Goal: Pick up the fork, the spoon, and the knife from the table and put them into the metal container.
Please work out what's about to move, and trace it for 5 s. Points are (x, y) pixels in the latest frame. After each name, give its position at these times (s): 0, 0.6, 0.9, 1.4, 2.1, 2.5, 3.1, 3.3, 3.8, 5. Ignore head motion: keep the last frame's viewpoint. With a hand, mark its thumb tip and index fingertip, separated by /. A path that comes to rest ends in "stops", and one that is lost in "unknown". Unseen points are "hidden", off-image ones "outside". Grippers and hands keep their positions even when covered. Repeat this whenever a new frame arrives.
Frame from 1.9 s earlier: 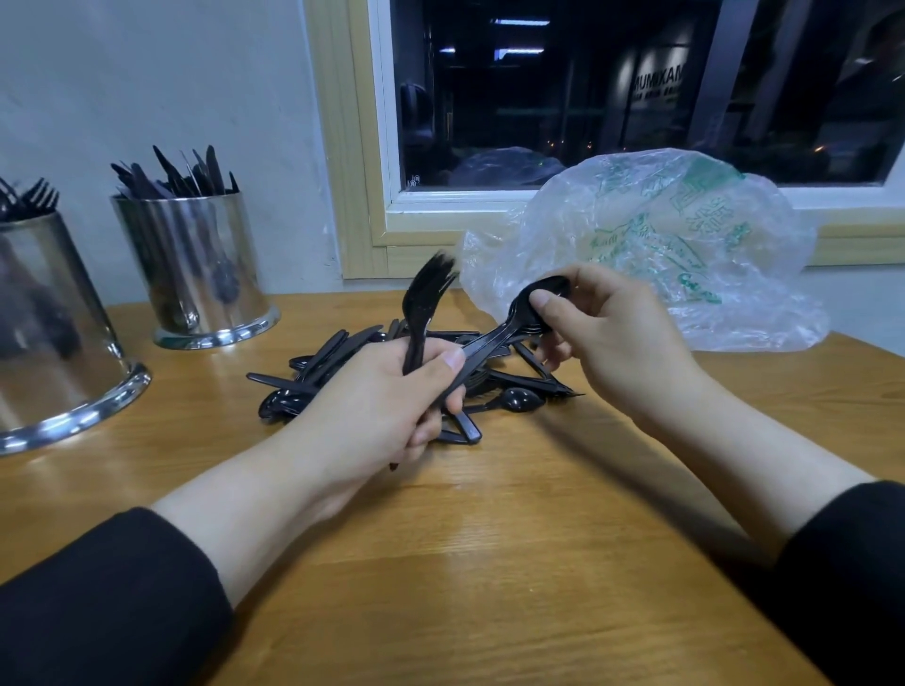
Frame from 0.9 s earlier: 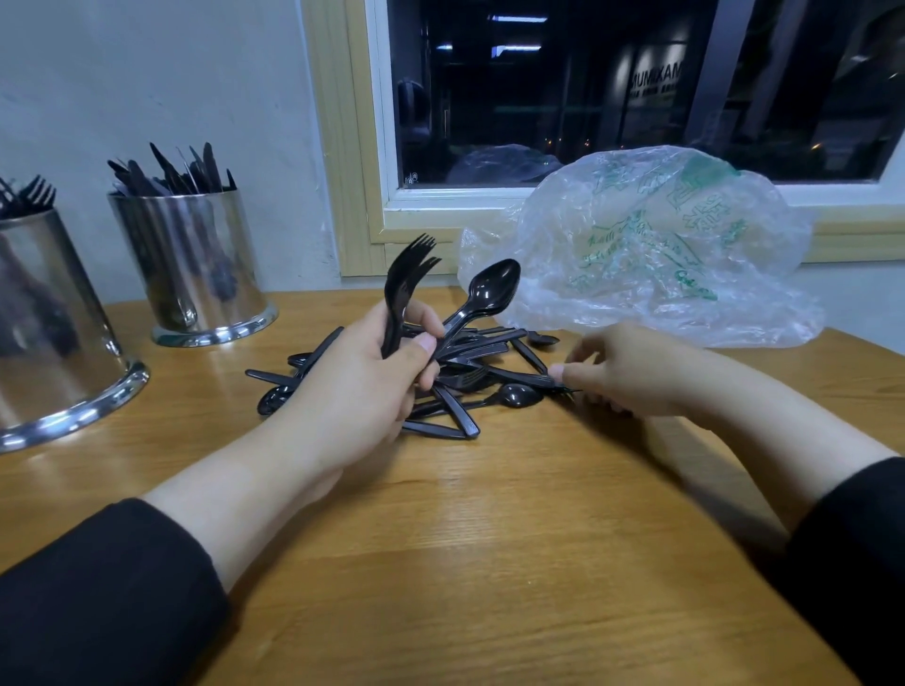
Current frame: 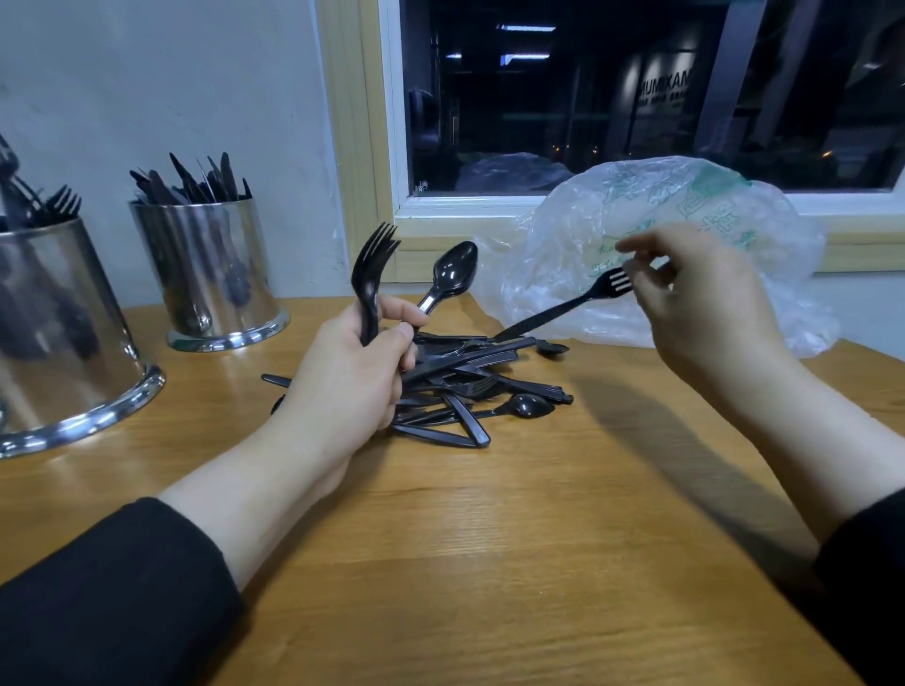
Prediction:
black plastic forks: (368, 290) (428, 317) (456, 332) (392, 293) (150, 221) outside outside outside outside outside
black plastic spoon: (443, 286) (527, 329) (540, 364) (486, 314) (266, 210) (60, 143) outside outside hidden hidden
black plastic fork: (563, 307) (484, 363) (490, 336) (416, 278) (157, 201) outside outside outside outside hidden
left hand: (401, 330)/(424, 325) (467, 353)/(495, 362) (498, 368)/(510, 391) (427, 309)/(436, 340) (191, 212)/(231, 263) outside/(33, 283) outside outside outside outside
right hand: (637, 260)/(619, 245) (543, 284)/(537, 273) (518, 295)/(517, 277) (513, 273)/(490, 276) (277, 138)/(286, 133) (12, 2)/(109, 43) outside outside outside outside

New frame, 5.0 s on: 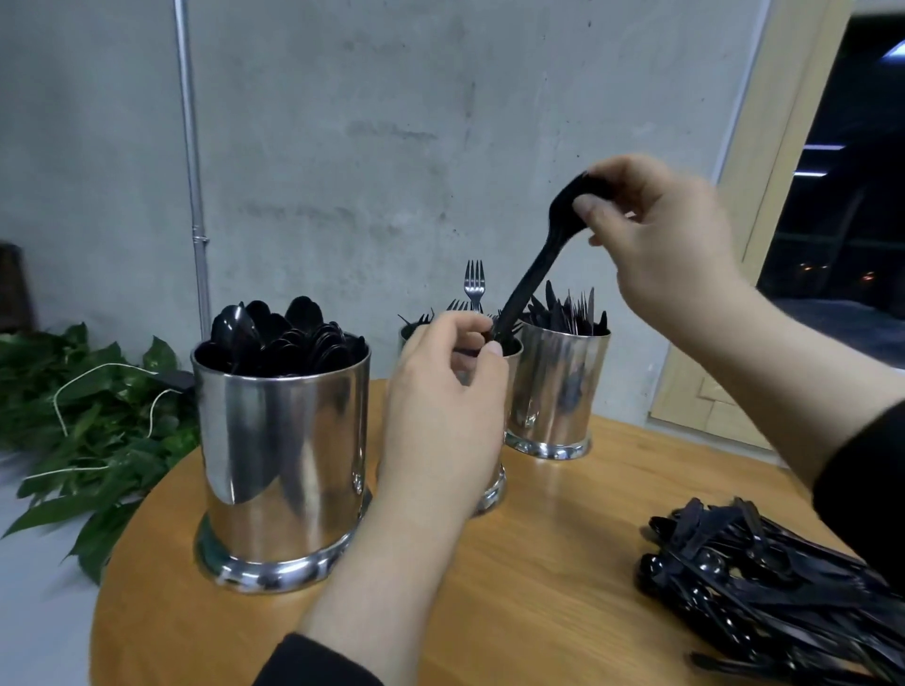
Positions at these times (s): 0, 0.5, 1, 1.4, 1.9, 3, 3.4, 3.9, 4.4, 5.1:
black plastic forks: (546, 257) (509, 282) (492, 333) hidden hidden hidden hidden hidden hidden hidden
black plastic fork: hidden hidden hidden hidden hidden (795, 620) (822, 570) outside (839, 535) (837, 544)
black plastic fork: hidden hidden hidden hidden hidden (896, 627) outside outside hidden hidden
left hand: (489, 343)/(498, 330) (477, 372)/(501, 369) (467, 377)/(484, 349) (559, 391)/(576, 384) (859, 631)/(796, 586) (792, 605)/(770, 586) (812, 568)/(787, 565) (880, 601)/outside (823, 548)/(845, 583) (832, 571)/(803, 595)
right hand: (583, 198)/(573, 188) (535, 234)/(516, 234) (505, 318)/(491, 326) (643, 400)/(623, 374) outside/(869, 583) outside outside outside outside outside

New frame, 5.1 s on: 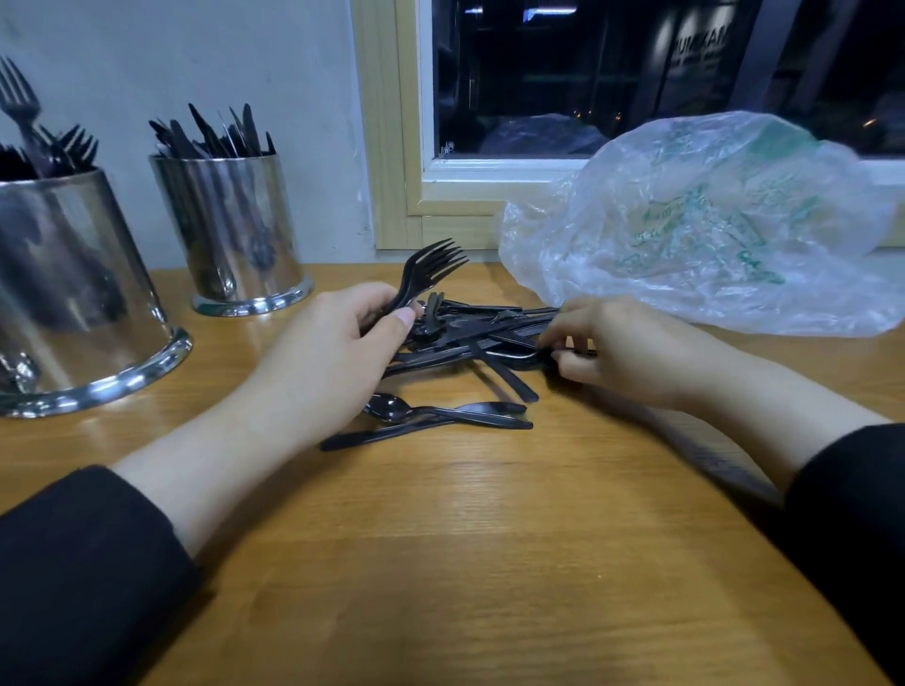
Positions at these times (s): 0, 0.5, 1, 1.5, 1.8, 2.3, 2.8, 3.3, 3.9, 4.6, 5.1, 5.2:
black plastic fork: (414, 280) (372, 251) (429, 289) (382, 264) (381, 264) (378, 262) (375, 261) (430, 288) (423, 289) (278, 242) (286, 241) (286, 241)
black plastic spoon: (544, 359) (545, 297) (481, 301) (437, 270) (437, 272) (431, 268) (431, 265) (481, 277) (491, 311) (331, 236) (339, 232) (340, 233)
black plastic fork: hidden (499, 383) (499, 383) (499, 383) (497, 385) (530, 334) (535, 287) (465, 334) (440, 291) hidden hidden hidden
black plastic spoon: hidden hidden hidden hidden hidden hidden hidden hidden hidden (374, 399) (390, 398) (402, 363)
left hand: (407, 303)/(406, 334) (391, 272)/(390, 323) (437, 321)/(438, 358) (396, 291)/(414, 320) (395, 292)/(414, 322) (393, 292)/(408, 323) (394, 301)/(415, 313) (451, 314)/(470, 356) (452, 321)/(471, 357) (299, 265)/(328, 288) (309, 264)/(335, 286) (309, 264)/(335, 288)
right hand: (556, 354)/(536, 350) (587, 264)/(561, 244) (511, 269)/(506, 261) (540, 358)/(546, 370) (532, 372)/(534, 366) (578, 315)/(558, 311) (623, 198)/(601, 188) (523, 261)/(510, 258) (518, 273)/(507, 281) (375, 397)/(380, 383) (389, 388)/(390, 388) (401, 354)/(403, 357)

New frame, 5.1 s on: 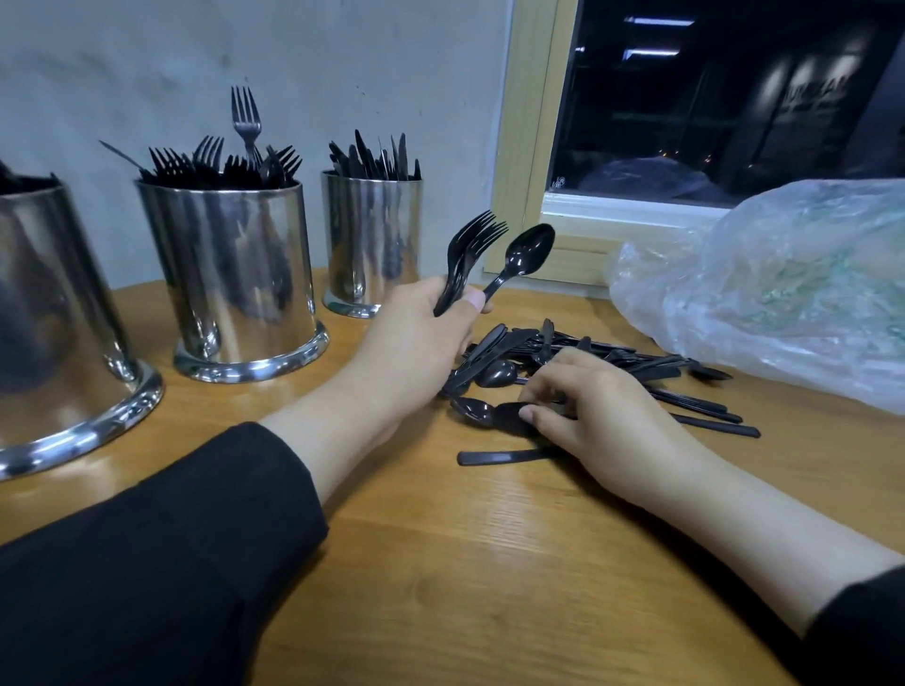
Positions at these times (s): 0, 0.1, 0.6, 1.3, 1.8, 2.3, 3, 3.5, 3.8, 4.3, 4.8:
black plastic fork: (458, 263) (458, 263) (506, 292) (468, 271) (464, 274) (463, 286) (567, 330) (542, 309) stops
black plastic spoon: (516, 263) (516, 263) (567, 292) (518, 255) (514, 252) (508, 262) (598, 283) (598, 295) (596, 296) (583, 285) (584, 286)
black plastic spoon: (520, 419) (538, 387) (591, 336) hidden hidden hidden hidden hidden hidden hidden hidden
black plastic spoon: (478, 413) (478, 413) (478, 413) (478, 413) (526, 388) (597, 322) (605, 350) hidden hidden hidden hidden
black plastic knife: hidden hidden hidden hidden hidden hidden hidden (699, 465) (700, 465) (701, 393) (664, 367)
left hand: (474, 286)/(492, 308) (474, 286)/(492, 310) (514, 327)/(524, 350) (485, 298)/(489, 336) (479, 299)/(497, 315) (482, 311)/(497, 339) (590, 365)/(597, 380) (554, 343)/(571, 358) (554, 342)/(571, 359) (552, 337)/(570, 349) (560, 337)/(579, 351)
right hand: (520, 409)/(522, 409) (538, 379)/(540, 382) (623, 295)/(624, 312) (553, 370)/(546, 368) (538, 400)/(546, 400) (591, 337)/(590, 359) (595, 332)/(592, 356) (674, 368)/(713, 408) (660, 442)/(702, 445) (678, 366)/(706, 390) (659, 345)/(674, 360)

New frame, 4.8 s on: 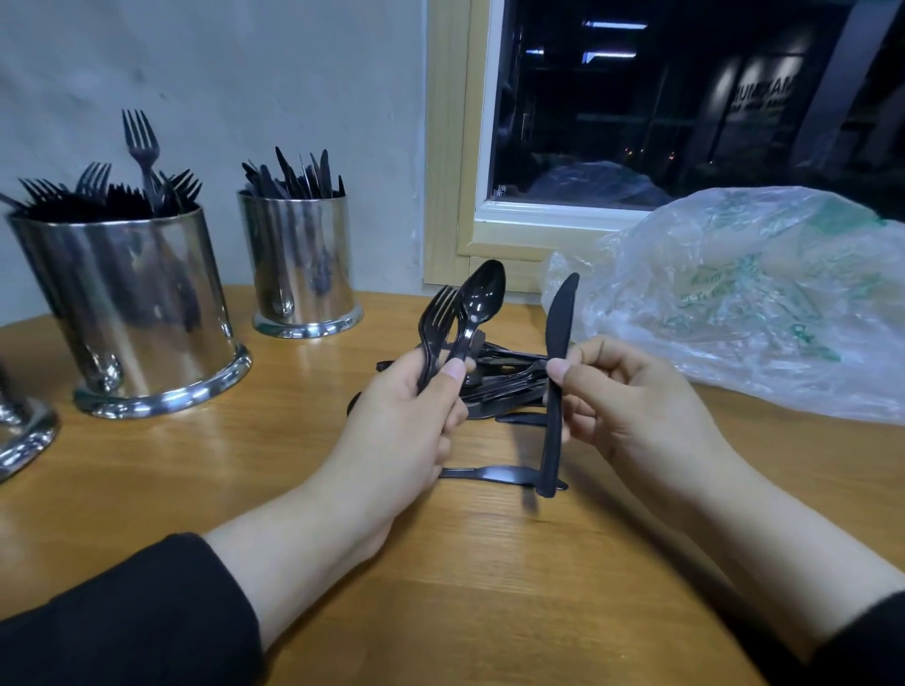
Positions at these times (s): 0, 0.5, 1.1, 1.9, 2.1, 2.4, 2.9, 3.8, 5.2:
black plastic fork: (433, 337) (459, 357) (370, 304) (452, 362) (469, 368) (436, 347) (422, 329) (427, 341) (389, 318)
black plastic spoon: (475, 307) (494, 314) (390, 243) (503, 317) (523, 332) (482, 305) (462, 283) (454, 287) (419, 276)
black plastic knife: (554, 385) (536, 374) (440, 279) (524, 365) (529, 375) (500, 337) (484, 314) (481, 312) (443, 293)
black plastic knife: (492, 474) (492, 474) (455, 478) (531, 395) (551, 391) hidden hidden hidden hidden
black plastic knife: (526, 419) (526, 419) (526, 419) (526, 419) (526, 419) (566, 426) (566, 445) (523, 348) hidden
left hand: (454, 359)/(475, 372) (482, 375)/(499, 399) (409, 327)/(422, 327) (474, 393)/(471, 421) (487, 410)/(469, 446) (455, 382)/(463, 404) (442, 366)/(448, 390) (452, 369)/(468, 384) (418, 345)/(431, 382)
right hand: (550, 362)/(564, 377) (536, 359)/(545, 369) (487, 489)/(512, 475) (571, 348)/(583, 340) (572, 342)/(584, 334) (592, 426)/(590, 417) (589, 447)/(601, 453) (523, 340)/(509, 353) (527, 420)/(518, 415)

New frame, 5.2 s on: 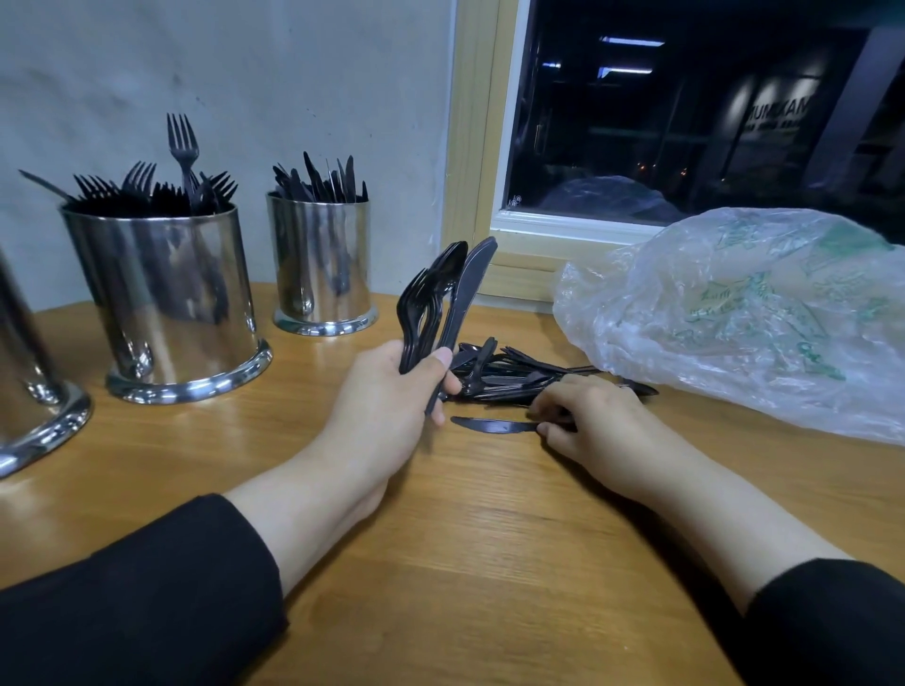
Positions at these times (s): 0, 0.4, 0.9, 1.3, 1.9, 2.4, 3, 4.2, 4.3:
black plastic fork: (412, 318) (410, 319) (432, 331) (426, 325) (279, 253) (252, 226) (261, 217) (191, 250) (202, 250)
black plastic spoon: (441, 280) (442, 279) (462, 279) (457, 277) (286, 203) (268, 174) (267, 157) outside outside
black plastic knife: (464, 297) (462, 298) (484, 298) (472, 289) (383, 143) (348, 146) hidden hidden hidden
black plastic knife: (512, 426) (516, 433) (511, 339) (459, 346) hidden hidden hidden hidden hidden
left hand: (438, 345)/(448, 381) (437, 345)/(448, 381) (460, 359)/(476, 376) (453, 352)/(469, 381) (305, 263)/(333, 276) (278, 224)/(325, 248) (278, 214)/(320, 251) (235, 280)/(217, 295) (241, 268)/(248, 278)
right hand: (537, 423)/(529, 418) (541, 444)/(537, 445) (507, 341)/(503, 365) (472, 309)/(469, 327) (398, 101)/(391, 112) (334, 135)/(356, 144) (257, 159)/(253, 170) outside outside

